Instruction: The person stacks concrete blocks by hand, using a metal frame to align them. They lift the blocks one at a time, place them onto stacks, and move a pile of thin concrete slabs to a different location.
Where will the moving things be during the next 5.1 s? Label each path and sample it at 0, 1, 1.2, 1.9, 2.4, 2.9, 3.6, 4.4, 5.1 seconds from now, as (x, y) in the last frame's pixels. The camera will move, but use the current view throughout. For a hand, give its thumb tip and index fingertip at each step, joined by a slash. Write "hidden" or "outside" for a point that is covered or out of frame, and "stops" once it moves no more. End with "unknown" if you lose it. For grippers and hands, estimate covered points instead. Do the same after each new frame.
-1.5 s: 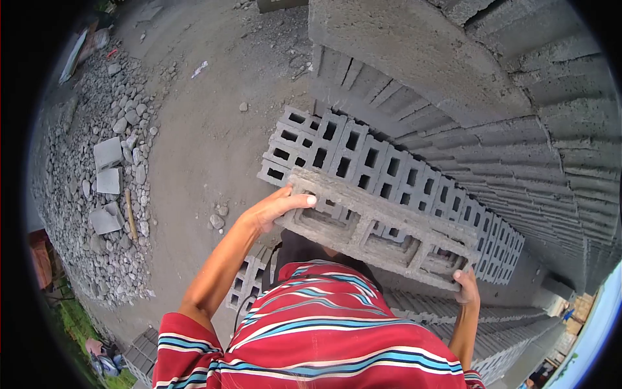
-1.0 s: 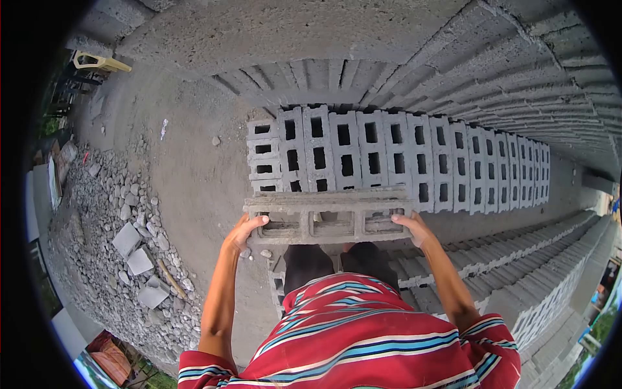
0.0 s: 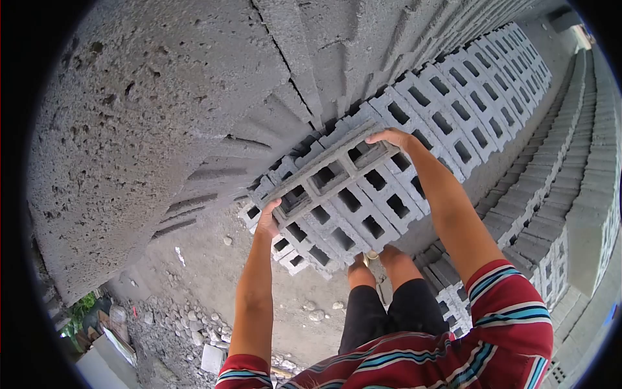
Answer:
left hand: (279, 200)/(284, 195) (340, 194)/(338, 203) (351, 202)/(345, 204) (334, 185)/(338, 179) (336, 185)/(334, 183) (345, 195)/(346, 196) (472, 240)/(470, 201) (521, 144)/(508, 152) (583, 248)/(574, 248)
right hand: (368, 143)/(375, 137) (391, 238)/(386, 239) (393, 237)/(388, 236) (399, 239)/(395, 238) (396, 240)/(392, 239) (402, 243)/(399, 242) (453, 211)/(414, 199) (542, 310)/(543, 327) (530, 315)/(519, 339)

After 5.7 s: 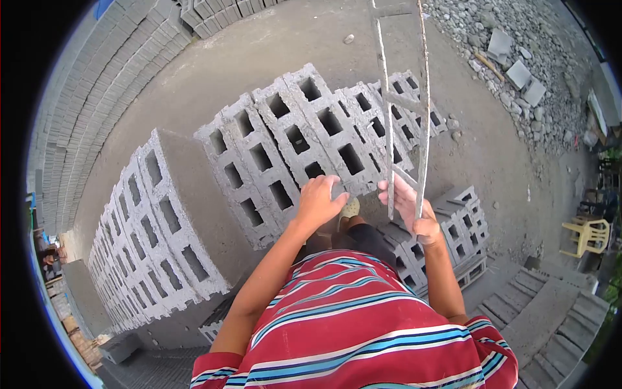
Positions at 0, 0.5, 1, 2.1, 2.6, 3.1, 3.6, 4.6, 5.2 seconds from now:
ladder-shaped metal frame: (404, 105) (441, 193) (403, 208) (403, 214) (408, 224) (407, 223) (409, 225) (381, 179) (375, 170)
three-hole concrete block: (329, 123) (329, 123) (333, 131) (343, 133) (345, 133) (346, 129) (348, 129) (356, 129) (356, 125)
left hand: (345, 196)/(336, 179) (371, 188)/(357, 175) (363, 186)/(355, 184) (375, 180)/(363, 173) (379, 178)/(365, 169) (374, 171)/(361, 161) (377, 154)/(363, 147) (391, 140)/(381, 132) (388, 131)/(379, 120)
right hand: (406, 229)/(392, 178) (412, 247)/(419, 230) (387, 267)/(400, 254) (403, 267)/(412, 256) (406, 272)/(413, 264) (406, 272)/(413, 264) (406, 270)/(413, 263) (375, 234)/(374, 221) (372, 221)/(368, 209)

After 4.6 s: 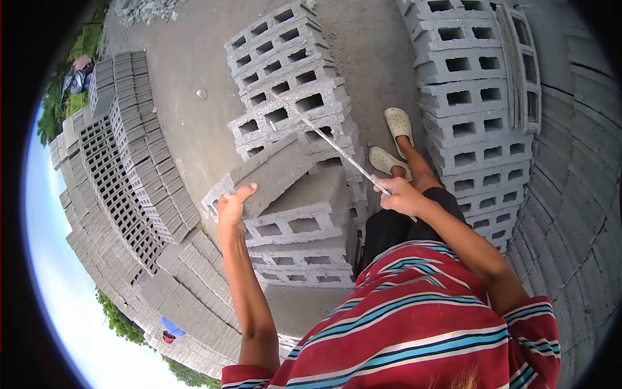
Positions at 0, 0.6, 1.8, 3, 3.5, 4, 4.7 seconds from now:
ladder-shaped metal frame: (330, 142) (317, 146) (322, 147) (335, 118) (408, 113) (413, 166) (391, 217)
left hand: (255, 185)/(252, 181) (243, 189)/(239, 180) (254, 181)/(250, 175) (311, 158)/(299, 172) (329, 220)/(298, 223) (341, 214)/(317, 219) (325, 229)/(316, 228)
right hand: (383, 203)/(372, 187) (364, 203)/(354, 192) (363, 196)/(359, 195) (390, 159)/(376, 145) (436, 180)/(430, 160) (434, 238)/(431, 221) (421, 253)/(417, 239)

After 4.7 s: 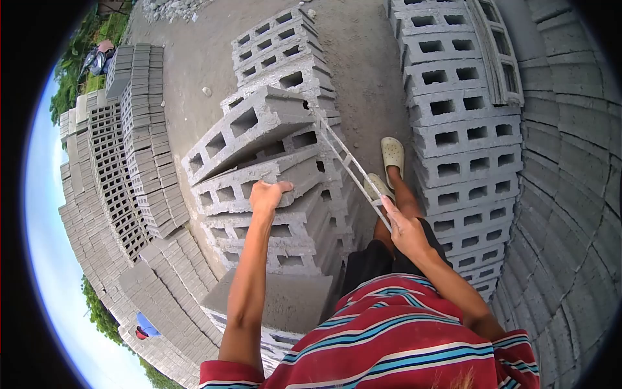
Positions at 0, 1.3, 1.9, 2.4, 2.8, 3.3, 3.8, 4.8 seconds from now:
ladder-shaped metal frame: (355, 170) (336, 181) (323, 174) (343, 180) (371, 151) (477, 152) (467, 147) hidden
three-hole concrete block: (243, 130) (243, 130) (243, 130) (243, 130) (243, 130) (243, 130) (243, 130) (234, 144)
three-hole concrete block: (253, 186) (259, 193) (258, 193) (258, 189) (254, 186) (248, 186) (240, 191) (240, 191)
left hand: (286, 188)/(277, 188) (273, 205)/(269, 196) (275, 204)/(271, 196) (277, 198)/(272, 191) (300, 182)/(283, 186) (298, 182)/(286, 188) (295, 182)/(288, 186) (207, 149)/(196, 158)
right hand: (393, 220)/(385, 196) (366, 238)/(367, 218) (364, 234)/(363, 214) (375, 231)/(373, 212) (406, 205)/(407, 188) (477, 196)/(482, 190) (454, 156)/(454, 157) (256, 124)/(293, 111)

